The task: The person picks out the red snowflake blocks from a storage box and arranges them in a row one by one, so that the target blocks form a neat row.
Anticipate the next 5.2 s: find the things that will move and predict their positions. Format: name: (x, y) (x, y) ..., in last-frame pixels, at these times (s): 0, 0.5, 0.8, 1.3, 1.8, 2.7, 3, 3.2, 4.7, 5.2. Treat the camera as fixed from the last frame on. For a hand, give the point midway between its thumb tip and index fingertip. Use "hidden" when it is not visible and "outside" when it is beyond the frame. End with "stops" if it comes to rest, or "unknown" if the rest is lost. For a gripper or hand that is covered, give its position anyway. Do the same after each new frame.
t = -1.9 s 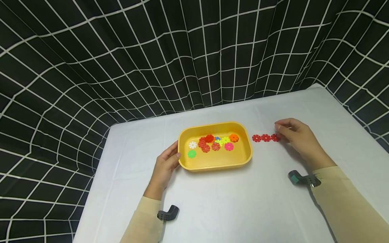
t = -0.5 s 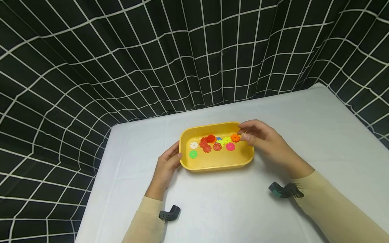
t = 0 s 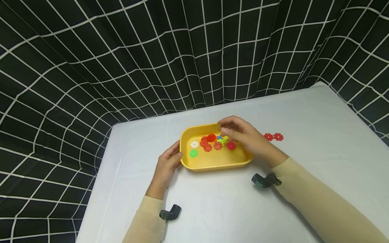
red snowflake block: (218, 146) (218, 146) (218, 146) (218, 146) (218, 146) (217, 140) (217, 138) (216, 135) (241, 129) (258, 129)
right hand: (224, 127) (214, 130) (214, 134) (217, 142) (218, 145) (219, 141) (218, 139) (218, 136) (245, 128) (262, 127)

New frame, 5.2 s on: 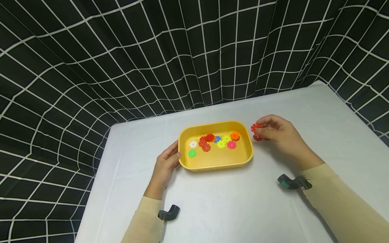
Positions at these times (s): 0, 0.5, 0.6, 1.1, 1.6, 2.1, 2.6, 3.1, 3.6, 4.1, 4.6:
red snowflake block: (256, 128) (273, 127) (277, 127) (285, 130) (287, 134) stops
right hand: (261, 127) (278, 124) (282, 124) (289, 126) (293, 130) (293, 133) (293, 132) (294, 131) (292, 134) stops

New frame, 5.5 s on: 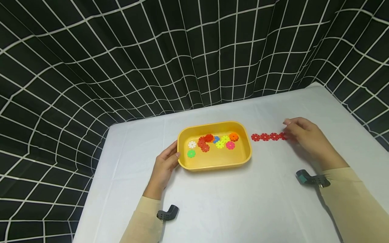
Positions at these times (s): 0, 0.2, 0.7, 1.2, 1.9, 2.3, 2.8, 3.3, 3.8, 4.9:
right hand: (288, 123) (287, 119) (277, 118) (258, 125) (221, 134) (208, 135) (202, 139) (205, 149) (208, 150) (207, 145)

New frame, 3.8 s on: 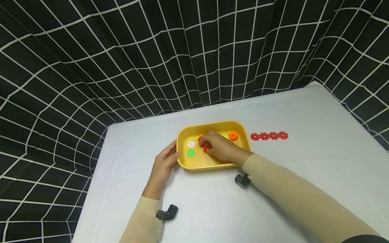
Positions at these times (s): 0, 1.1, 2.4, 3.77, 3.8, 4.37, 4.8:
red snowflake block: (206, 149) (204, 143) (212, 137) (253, 133) (254, 133) (279, 125) (291, 127)
right hand: (207, 150) (206, 144) (215, 134) (257, 129) (258, 129) (284, 123) (294, 123)

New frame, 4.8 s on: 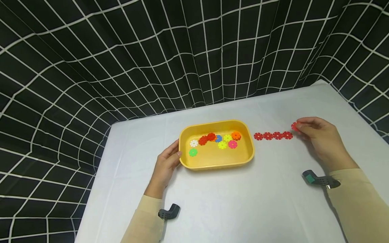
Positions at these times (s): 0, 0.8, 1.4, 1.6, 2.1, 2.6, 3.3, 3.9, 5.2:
red snowflake block: (296, 127) (298, 134) stops
right hand: (299, 123) (303, 129) (306, 129) (307, 128) (309, 125) (308, 118) (290, 120) (269, 126) (225, 121)

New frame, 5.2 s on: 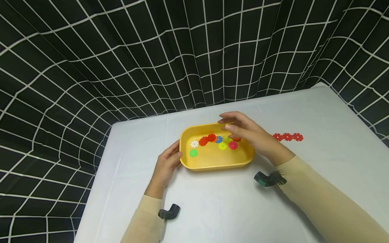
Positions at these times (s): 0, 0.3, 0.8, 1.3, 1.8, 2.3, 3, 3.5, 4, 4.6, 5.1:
red snowflake block: (212, 137) (212, 137) (212, 137) (212, 137) (212, 138) (212, 135) (211, 134) (210, 135) (210, 134) (221, 129) (224, 127)
right hand: (226, 122) (217, 121) (209, 120) (210, 127) (214, 138) (213, 137) (213, 136) (213, 134) (214, 132) (225, 128) (228, 125)

